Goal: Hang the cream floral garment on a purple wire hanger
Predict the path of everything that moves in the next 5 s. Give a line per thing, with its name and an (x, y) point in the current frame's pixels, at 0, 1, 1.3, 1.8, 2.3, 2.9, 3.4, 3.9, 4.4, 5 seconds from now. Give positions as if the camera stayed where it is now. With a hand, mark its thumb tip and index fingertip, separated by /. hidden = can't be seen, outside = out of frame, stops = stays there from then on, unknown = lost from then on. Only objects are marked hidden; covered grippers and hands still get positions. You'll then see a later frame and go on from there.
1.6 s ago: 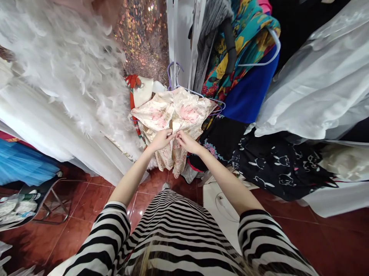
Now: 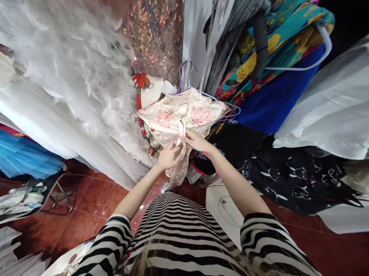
cream floral garment: (181, 123) (184, 127) (183, 127) (181, 130) (182, 129) (182, 129) stops
left hand: (182, 155)/(180, 153) (186, 161)/(185, 166) (181, 162)/(183, 161) (179, 160)/(181, 157) (178, 183)/(180, 180) (179, 176)/(182, 175) (178, 174)/(181, 172) (175, 174)/(178, 172) (175, 174)/(179, 168) (178, 175)/(176, 169)
right hand: (173, 137)/(180, 139) (185, 169)/(177, 157) (185, 163)/(175, 150) (180, 161)/(173, 156) (175, 156)/(170, 147) (182, 164)/(174, 157) (184, 171)/(179, 170) (180, 176)/(176, 172) (180, 175)/(177, 179) (177, 172)/(176, 177)

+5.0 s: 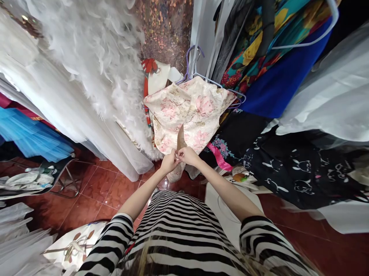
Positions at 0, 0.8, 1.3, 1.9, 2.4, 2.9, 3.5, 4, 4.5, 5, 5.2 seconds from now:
left hand: (178, 161)/(177, 155) (182, 158)/(175, 159) (181, 159)/(174, 159) (179, 158)/(171, 162) (179, 151)/(178, 149) (178, 153)/(176, 155) (186, 149)/(179, 151) (183, 151)/(177, 154) (184, 146)/(181, 149) (181, 151)/(177, 154) (181, 152)/(177, 155)
right hand: (177, 157)/(177, 161) (178, 154)/(180, 154) (177, 156)/(179, 157) (182, 146)/(183, 146) (179, 147)/(181, 147) (181, 144)/(182, 144) (183, 146)/(184, 146) (183, 140)/(185, 140) (183, 142)/(185, 143) (183, 134)/(185, 135) (184, 131)/(186, 133)

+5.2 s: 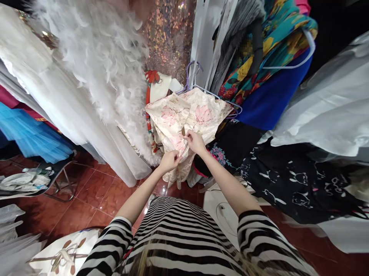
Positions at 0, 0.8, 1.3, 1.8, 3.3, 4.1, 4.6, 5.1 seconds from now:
left hand: (180, 158)/(175, 161) (181, 147)/(180, 151) (185, 134)/(184, 137) (185, 138)/(182, 142) (185, 119)/(183, 123) (187, 116)/(184, 119) (183, 121)/(184, 122) (160, 108)/(160, 100)
right hand: (183, 138)/(185, 140) (185, 132)/(187, 134) (186, 129)/(189, 130) (187, 120)/(187, 122) (189, 104)/(186, 106) (200, 120)/(203, 124) (200, 119)/(205, 125) (223, 108)/(219, 99)

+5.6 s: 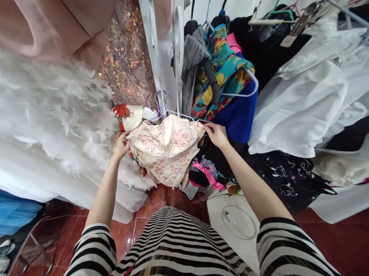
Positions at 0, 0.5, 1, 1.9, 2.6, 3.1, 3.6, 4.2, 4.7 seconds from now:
cream floral garment: (167, 146) (166, 144) (167, 144) (165, 148) (165, 148) (161, 144) (158, 145) (158, 149) (153, 169)
purple wire hanger: (160, 113) (160, 113) (160, 113) (160, 113) (159, 113) (154, 107) (146, 113) (153, 119) (156, 139)
left hand: (127, 140)/(130, 134) (126, 139)/(126, 139) (118, 136)/(120, 136) (120, 140)/(120, 139) (128, 133)/(124, 140) (121, 129)/(119, 134) (116, 136)/(113, 142) (119, 140)/(116, 146) (124, 176)/(133, 176)
right hand: (201, 127)/(200, 129) (209, 125)/(212, 131) (211, 132)/(215, 137) (205, 131)/(204, 134) (211, 122)/(206, 128) (202, 121)/(202, 120) (200, 123)/(198, 125) (200, 128)/(200, 131) (191, 135)/(192, 141)

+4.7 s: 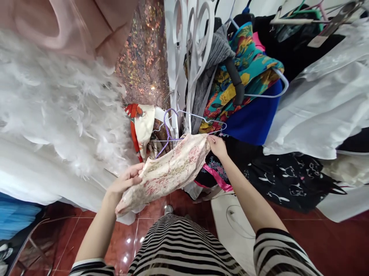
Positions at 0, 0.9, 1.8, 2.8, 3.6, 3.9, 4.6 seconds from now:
cream floral garment: (168, 170) (197, 205) (172, 168) (180, 144) (175, 149) (172, 147) (174, 150)
purple wire hanger: (169, 140) (197, 149) (164, 133) (191, 107) (174, 108) (176, 110) (177, 114)
pale lavender-white wire hanger: (190, 120) (190, 120) (190, 120) (190, 120) (190, 120) (192, 111) (241, 118)
left hand: (146, 179)/(151, 179) (223, 221)/(216, 218) (143, 149)/(138, 160) (164, 111)/(158, 117) (154, 113)/(149, 121) (153, 115)/(147, 123) (157, 121)/(152, 127)
right hand: (204, 136)/(205, 142) (202, 182)/(198, 180) (199, 141)/(201, 146) (211, 117)/(210, 129) (202, 115)/(198, 119) (205, 116)/(202, 120) (282, 122)/(275, 127)

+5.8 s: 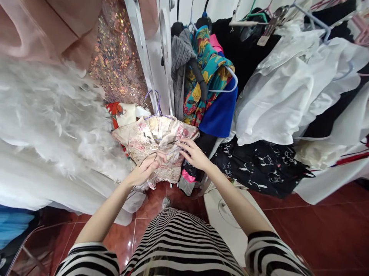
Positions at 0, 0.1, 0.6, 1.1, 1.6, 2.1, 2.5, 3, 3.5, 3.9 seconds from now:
pale lavender-white wire hanger: (168, 156) (164, 157) (145, 178) (155, 140) (158, 125) stops
left hand: (160, 161)/(159, 171) (154, 167)/(152, 176) (142, 148)/(134, 162) (148, 114)/(146, 125) (156, 100)/(154, 110) (157, 108)/(154, 111) (157, 115)/(155, 109) (171, 130)/(173, 126) (166, 147)/(170, 145) (163, 154)/(167, 152)
right hand: (179, 151)/(171, 145) (177, 151)/(168, 143) (180, 156)/(171, 151) (206, 159)/(199, 156) (230, 153)/(230, 154) (241, 152)/(246, 154) (237, 152)/(242, 151) (237, 151)/(245, 151) (234, 150)/(240, 147) (225, 156)/(230, 153)

